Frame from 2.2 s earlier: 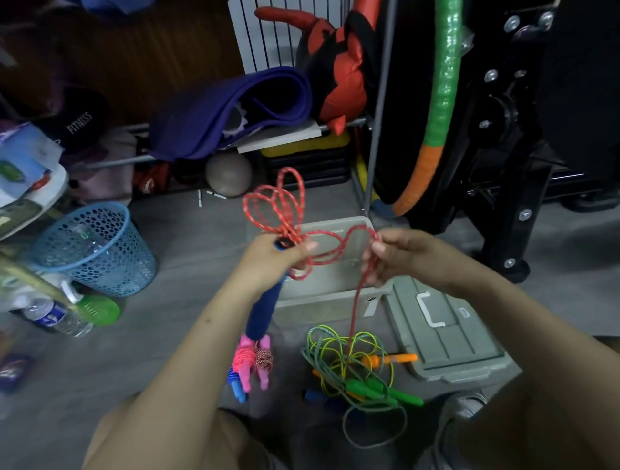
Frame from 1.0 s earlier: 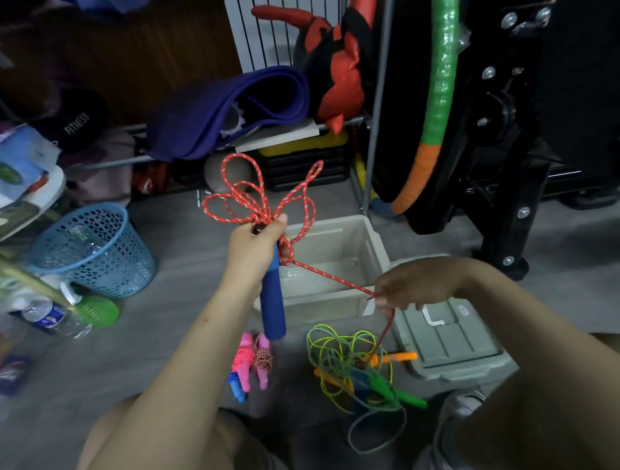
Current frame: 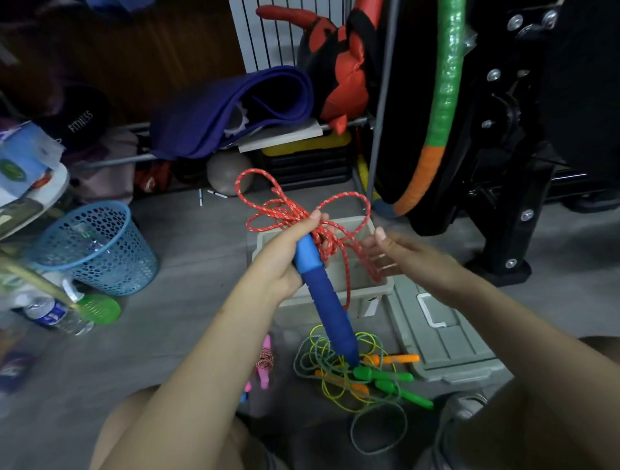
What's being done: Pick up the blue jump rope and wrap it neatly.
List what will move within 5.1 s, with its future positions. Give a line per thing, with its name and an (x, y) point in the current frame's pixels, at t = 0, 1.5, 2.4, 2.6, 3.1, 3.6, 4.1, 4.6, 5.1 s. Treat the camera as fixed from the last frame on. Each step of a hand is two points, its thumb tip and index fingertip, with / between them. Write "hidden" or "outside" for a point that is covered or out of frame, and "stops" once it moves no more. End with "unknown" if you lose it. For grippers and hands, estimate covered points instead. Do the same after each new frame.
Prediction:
blue-handled jump rope with red cord: (310, 254) (254, 247) (343, 275) (328, 290) (334, 283) (341, 295) (351, 292) (359, 270) (358, 282)
left hand: (323, 215)/(332, 222) (253, 202)/(253, 207) (367, 291)/(357, 267) (356, 280)/(335, 277) (364, 285)/(353, 262) (332, 236)/(332, 238) (338, 240)/(339, 228) (372, 286)/(366, 277) (366, 283)/(371, 282)
right hand: (373, 230)/(356, 247) (370, 233)/(338, 288) (392, 217)/(383, 231) (395, 219)/(386, 232) (385, 218)/(377, 233) (342, 272)/(338, 272) (343, 268)/(335, 261) (355, 243)/(348, 240) (366, 229)/(353, 237)

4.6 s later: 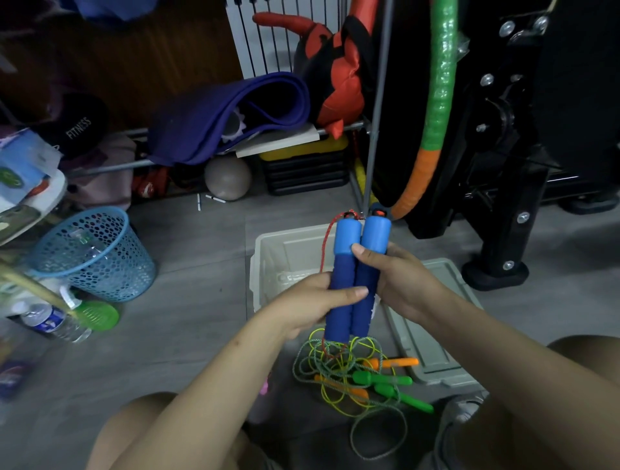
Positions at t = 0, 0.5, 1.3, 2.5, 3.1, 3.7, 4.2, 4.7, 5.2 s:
blue-handled jump rope with red cord: (356, 274) (355, 286) (355, 286) (339, 265) (315, 252) (305, 258) (347, 304) (352, 305) (357, 303)
left hand: (368, 290)/(363, 282) (363, 287)/(368, 286) (373, 284)/(378, 297) (359, 268)/(364, 274) (332, 245)/(346, 240) (322, 265)/(317, 261) (364, 327)/(349, 308) (361, 315)/(340, 315) (365, 326)/(348, 318)
right hand: (351, 247)/(345, 245) (362, 233)/(350, 242) (353, 240)/(351, 244) (371, 239)/(369, 240) (345, 256)/(336, 262) (349, 249)/(361, 262) (322, 259)/(334, 262) (342, 258)/(356, 261) (355, 271)/(361, 263)

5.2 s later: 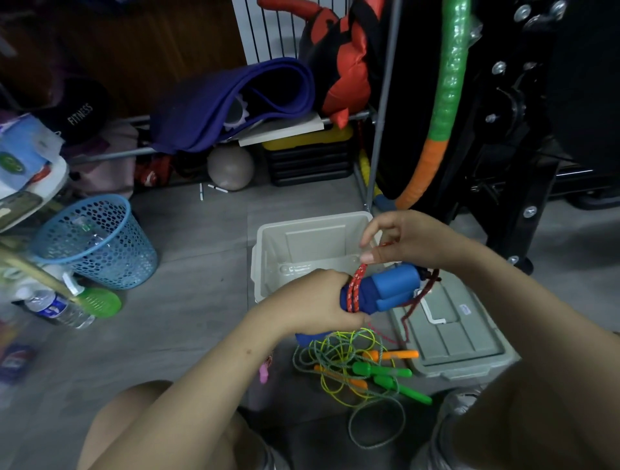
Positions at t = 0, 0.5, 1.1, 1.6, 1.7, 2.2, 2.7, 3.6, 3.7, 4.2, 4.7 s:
blue-handled jump rope with red cord: (358, 295) (327, 277) (318, 258) (322, 257) (321, 256) (318, 248) (345, 290) (347, 294) (346, 293) (314, 258) (322, 258)
left hand: (367, 317)/(349, 309) (339, 296)/(344, 239) (331, 247)/(325, 245) (335, 244)/(342, 255) (337, 246)/(342, 255) (334, 250)/(322, 245) (367, 312)/(346, 281) (359, 297)/(355, 229) (356, 293)/(361, 235) (321, 245)/(326, 244) (319, 225)/(327, 237)
right hand: (357, 262)/(363, 254) (378, 203)/(361, 252) (327, 265)/(333, 282) (332, 256)/(345, 274) (334, 252)/(351, 273) (358, 247)/(370, 272) (332, 263)/(350, 263) (382, 224)/(361, 258) (397, 225)/(365, 255) (345, 269)/(335, 268) (337, 257)/(341, 270)

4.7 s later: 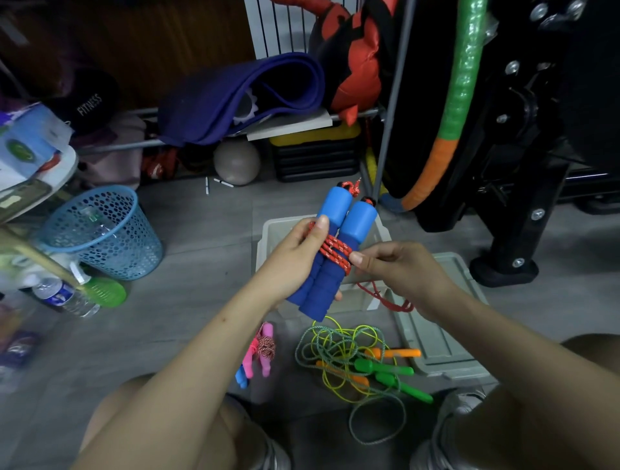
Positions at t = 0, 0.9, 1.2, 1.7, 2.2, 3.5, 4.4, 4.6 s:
blue-handled jump rope with red cord: (332, 252) (330, 248) (332, 247) (361, 297) (361, 287) (334, 259) (345, 293) (345, 287)
left hand: (330, 219)/(337, 232) (340, 229)/(337, 232) (350, 244)/(334, 232) (372, 321)/(353, 291) (381, 303)/(387, 231) (355, 261)/(343, 238) (353, 303)/(363, 260) (357, 286)/(349, 221)
right hand: (347, 252)/(350, 265) (351, 246)/(355, 266) (365, 244)/(373, 265) (362, 267)/(374, 251) (392, 263)/(397, 265) (352, 271)/(361, 267) (403, 216)/(346, 251) (385, 260)/(345, 247)

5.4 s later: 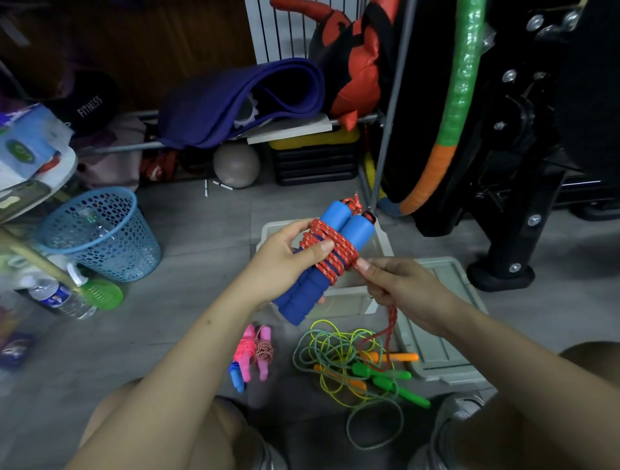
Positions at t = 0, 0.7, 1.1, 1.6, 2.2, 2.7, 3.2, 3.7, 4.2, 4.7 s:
blue-handled jump rope with red cord: (327, 258) (328, 256) (364, 310) (348, 300) (331, 261) (322, 253) (345, 262) (344, 259) (362, 255) (371, 255)
left hand: (330, 246)/(329, 225) (345, 256)/(337, 226) (376, 328)/(365, 291) (363, 319)/(356, 231) (338, 256)/(341, 249) (331, 235)/(328, 238) (367, 277)/(352, 231) (362, 249)/(346, 229) (350, 234)/(348, 247) (347, 246)/(349, 240)
right hand: (355, 261)/(345, 273) (357, 266)/(363, 270) (345, 286)/(361, 257) (384, 235)/(361, 262) (349, 271)/(341, 264) (347, 268)/(354, 274) (353, 260)/(363, 257) (364, 245)/(363, 242) (355, 246)/(359, 230) (366, 231)/(369, 227)

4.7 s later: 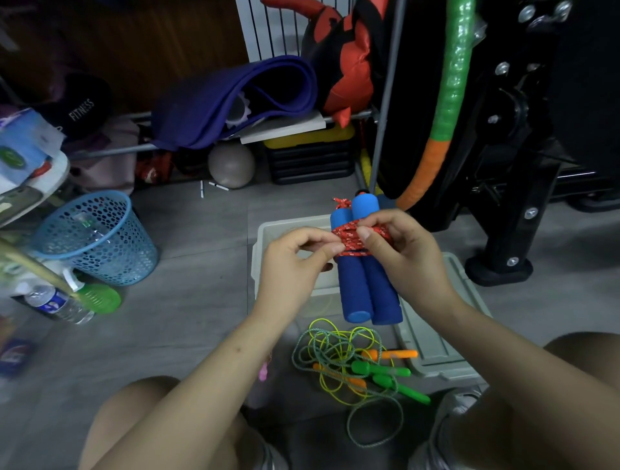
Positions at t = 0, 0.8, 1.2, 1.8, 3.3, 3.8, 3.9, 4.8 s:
blue-handled jump rope with red cord: (362, 254) (357, 267) (361, 267) (365, 267) (361, 253) (348, 249) (345, 250) (333, 248)
left hand: (339, 246)/(340, 240) (338, 251)/(335, 254) (339, 238)/(341, 227) (339, 237)/(340, 221) (349, 242)/(342, 244) (337, 239)/(329, 228) (336, 242)/(328, 234) (317, 232)/(327, 239)
right hand: (357, 230)/(359, 226) (346, 245)/(351, 241) (349, 236)/(353, 234) (349, 244)/(350, 237) (354, 229)/(358, 224) (357, 226)/(347, 219) (353, 230)/(344, 223) (342, 231)/(350, 212)

